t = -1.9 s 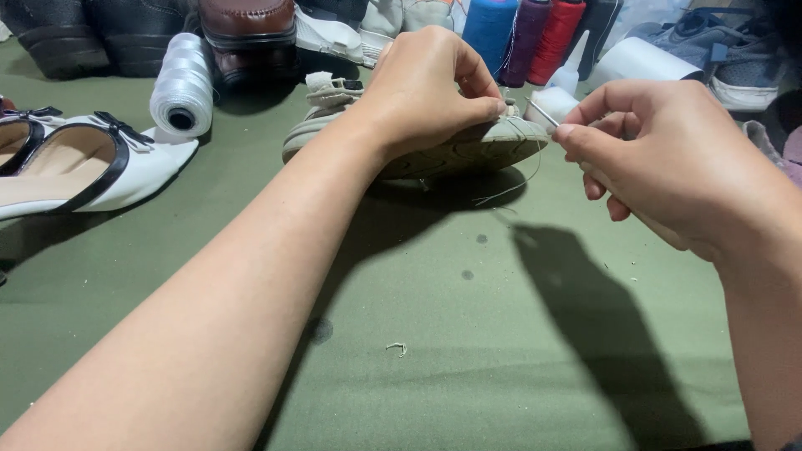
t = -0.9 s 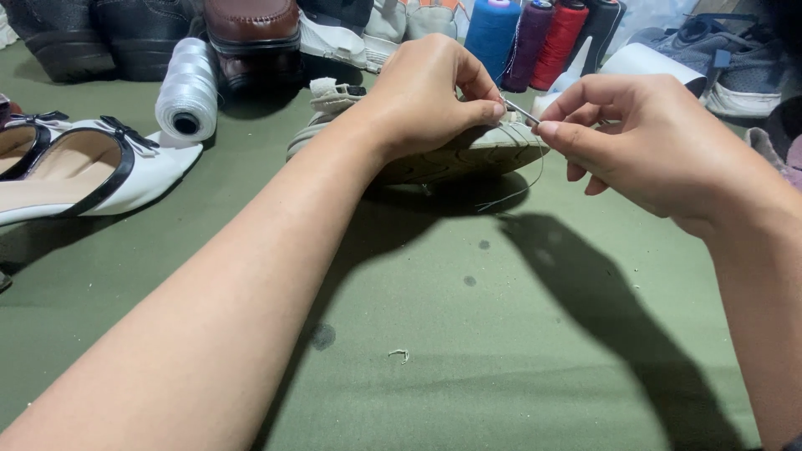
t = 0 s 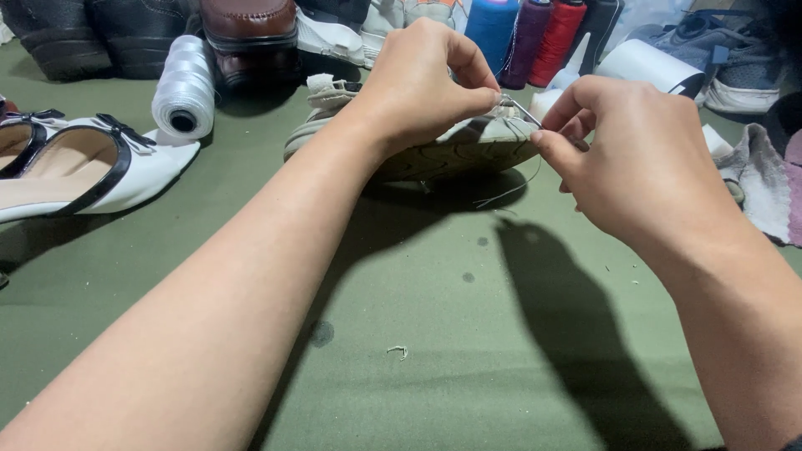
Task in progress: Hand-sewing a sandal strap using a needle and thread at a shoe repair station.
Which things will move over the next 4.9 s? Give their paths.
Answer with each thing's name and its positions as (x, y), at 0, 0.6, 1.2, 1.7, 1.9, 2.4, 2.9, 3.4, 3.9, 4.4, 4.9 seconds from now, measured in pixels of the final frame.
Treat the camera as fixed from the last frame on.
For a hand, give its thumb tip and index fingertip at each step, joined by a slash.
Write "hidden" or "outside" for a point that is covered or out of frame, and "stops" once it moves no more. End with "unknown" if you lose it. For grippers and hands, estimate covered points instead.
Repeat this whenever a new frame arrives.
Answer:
wooden-handled stitching awl: (533, 120) (529, 126) (528, 122) (536, 108) (535, 107) (532, 108) (549, 99) (528, 104) (522, 95) stops
right hand: (536, 137)/(545, 148) (535, 143)/(540, 155) (536, 135)/(535, 141) (548, 116)/(551, 120) (546, 116)/(545, 118) (539, 115)/(542, 118) (529, 116)/(525, 115) (534, 110)/(530, 112) (534, 102)/(539, 113) (542, 102)/(538, 115) (545, 98)/(545, 109)

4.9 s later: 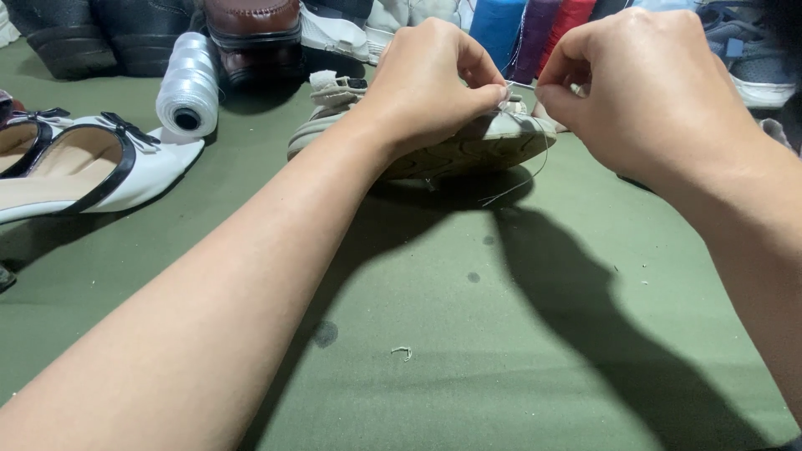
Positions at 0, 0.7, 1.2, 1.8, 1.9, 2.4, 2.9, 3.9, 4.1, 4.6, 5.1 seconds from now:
wooden-handled stitching awl: (526, 86) (538, 95) (556, 137) (583, 225) (575, 217) (561, 214) (597, 243) (553, 234) (552, 227) (583, 233) (606, 224)
white sewing thread strand: (545, 158) (548, 158) (542, 161) (518, 193) (517, 194) (507, 194) (519, 193) (526, 128) (528, 122) (519, 184) (519, 181)
left hand: (500, 93)/(504, 97) (493, 97)/(500, 103) (494, 101)/(498, 105) (512, 111)/(506, 117) (513, 115)/(508, 119) (506, 117)/(507, 121) (511, 118)/(506, 125) (509, 113)/(506, 119) (512, 117)/(514, 117) (517, 107)/(506, 107) (513, 104)/(501, 105)
right hand: (556, 91)/(557, 102) (572, 102)/(569, 112) (564, 139)/(571, 150) (559, 162)/(533, 174) (551, 146)/(544, 116) (536, 141)/(508, 105) (560, 156)/(526, 160) (547, 163)/(522, 147) (545, 154)/(528, 138) (544, 143)/(520, 137) (554, 149)/(520, 142)

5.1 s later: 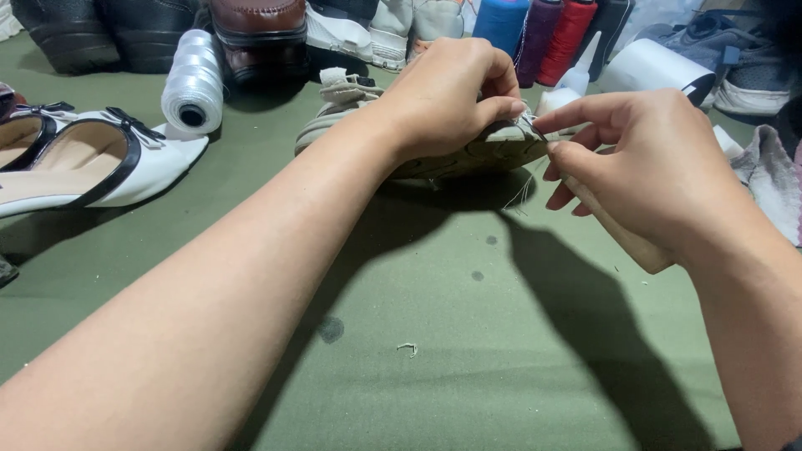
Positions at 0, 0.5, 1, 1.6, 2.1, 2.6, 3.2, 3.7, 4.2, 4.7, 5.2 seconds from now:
beige camouflage sandal: (436, 159) (435, 157) (443, 150) (438, 138) (499, 153) (510, 178) (506, 182) (504, 186) (498, 183) stops
wooden-handled stitching awl: (612, 225) (553, 141) (586, 215) (689, 245) stops
white sewing thread strand: (526, 183) (533, 172) (514, 176) (534, 168) (536, 37) hidden hidden (509, 101) (498, 101) (444, 129) (451, 144)
left hand: (521, 107)/(509, 108) (520, 104)/(508, 108) (518, 105)/(505, 112) (495, 93)/(440, 100) (508, 72)/(487, 74) (499, 121)/(489, 112) (475, 120)/(468, 125) (461, 150)/(458, 146) (441, 161)/(452, 154) (436, 167)/(447, 168) (432, 172)/(438, 198)
right hand: (562, 151)/(528, 144) (564, 150)/(528, 145) (572, 240)/(543, 235) (539, 118)/(522, 148) (552, 23)/(542, 64) (543, 81)/(524, 114) (527, 81)/(502, 112) (524, 79)/(508, 118) (512, 86)/(500, 116) (520, 76)/(524, 108) (510, 68)/(502, 113)

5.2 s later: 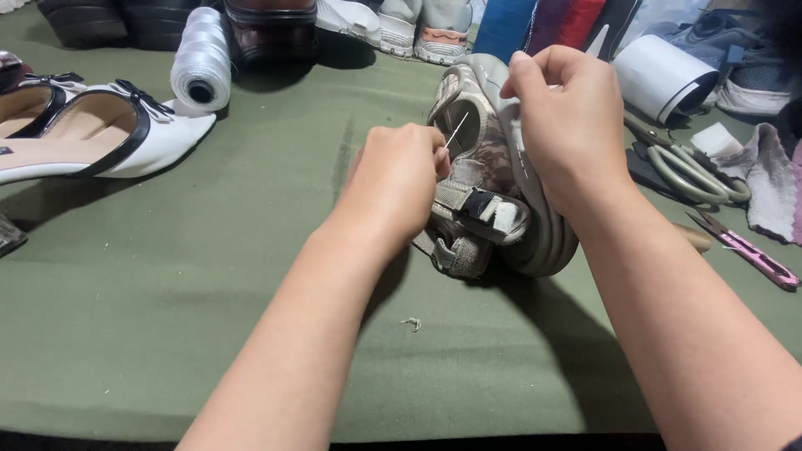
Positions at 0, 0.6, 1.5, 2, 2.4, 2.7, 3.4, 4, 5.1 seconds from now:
beige camouflage sandal: (495, 173) (475, 184) (501, 171) (500, 178) (497, 176) (499, 176) (498, 178) (497, 176) (504, 175)
white sewing thread strand: (456, 130) (427, 145) hidden hidden hidden hidden hidden (445, 165) hidden
left hand: (436, 158)/(441, 184) (381, 181)/(394, 188) (481, 114)/(492, 120) (443, 133)/(458, 135) (443, 142)/(454, 144) (441, 138)/(459, 143) (444, 156)/(461, 167) (404, 224)/(391, 193) (442, 159)/(456, 165)
right hand: (518, 57)/(508, 101) (470, 90)/(474, 117) (541, 51)/(531, 96) (527, 62)/(528, 107) (519, 72)/(515, 114) (525, 59)/(520, 101) (523, 66)/(513, 110) (536, 52)/(528, 102) (547, 63)/(538, 104)

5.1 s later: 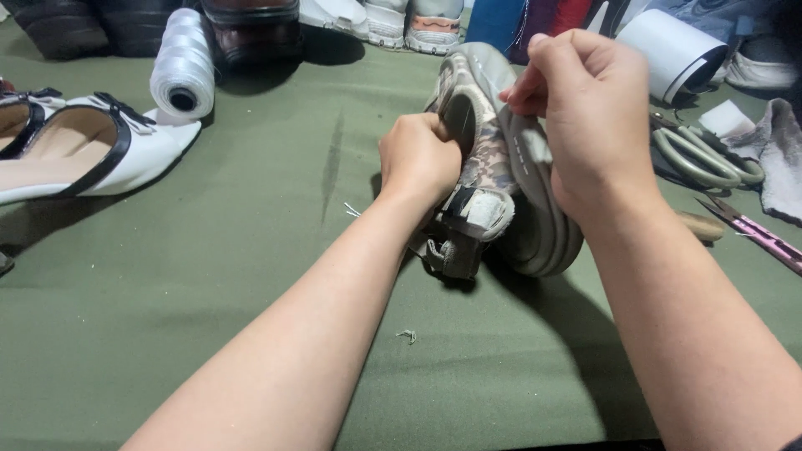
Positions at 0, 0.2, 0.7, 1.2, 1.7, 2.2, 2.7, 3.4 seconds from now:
beige camouflage sandal: (496, 165) (491, 167) (507, 167) (528, 166) (475, 112) (576, 165) (557, 208) (552, 199)
white sewing thread strand: hidden hidden (617, 202) (514, 166) (528, 121) (544, 68) (531, 151) (534, 171)
left hand: (433, 152)/(447, 157) (439, 146)/(454, 156) (363, 169)/(359, 149) (513, 113)/(494, 153) (474, 91)/(485, 84) (537, 109)/(543, 94) (522, 145)/(502, 142) (522, 139)/(529, 135)
right hand: (534, 42)/(527, 88) (540, 39)/(528, 80) (678, 168)/(637, 193) (537, 236)/(563, 175) (465, 253)/(484, 186) (608, 56)/(578, 65) (539, 116)/(564, 118) (577, 122)/(575, 150)

